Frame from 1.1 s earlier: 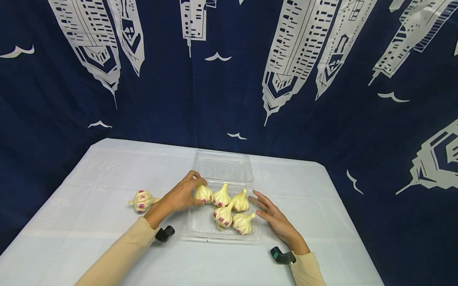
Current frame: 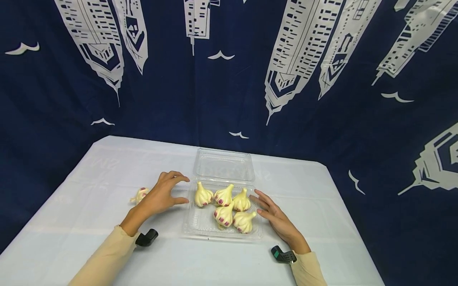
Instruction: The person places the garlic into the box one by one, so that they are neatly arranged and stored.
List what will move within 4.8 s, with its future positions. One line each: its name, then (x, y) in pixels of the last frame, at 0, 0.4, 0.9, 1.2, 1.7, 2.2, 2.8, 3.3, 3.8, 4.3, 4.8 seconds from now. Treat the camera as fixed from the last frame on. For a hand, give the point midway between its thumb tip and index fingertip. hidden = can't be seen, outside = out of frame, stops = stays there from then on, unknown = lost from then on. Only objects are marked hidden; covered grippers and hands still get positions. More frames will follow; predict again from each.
garlic bulb: (141, 195) (144, 196) (147, 197) (147, 198) (149, 196) (157, 193) (171, 192) (185, 195) (191, 199) (199, 203) (202, 210)
left hand: (193, 192) (172, 193) (161, 196) (160, 198) (162, 195) (170, 193) (185, 190) (198, 193) (206, 196) (213, 201) (216, 210)

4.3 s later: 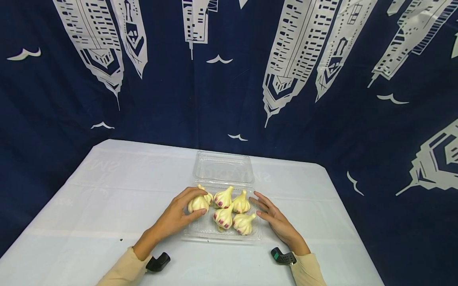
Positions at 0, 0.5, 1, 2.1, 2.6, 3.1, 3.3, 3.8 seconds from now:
garlic bulb: (198, 205) (201, 212) (202, 217) stops
clear plastic box with hinged lid: (223, 197) (223, 197) (223, 197) (223, 195) (225, 190) (223, 208) stops
left hand: (212, 203) (215, 212) (213, 213) (203, 169) (197, 156) (191, 184) (192, 201) (193, 218)
right hand: (260, 201) (261, 202) (265, 187) (258, 174) (267, 166) (274, 193) (270, 208) (264, 222)

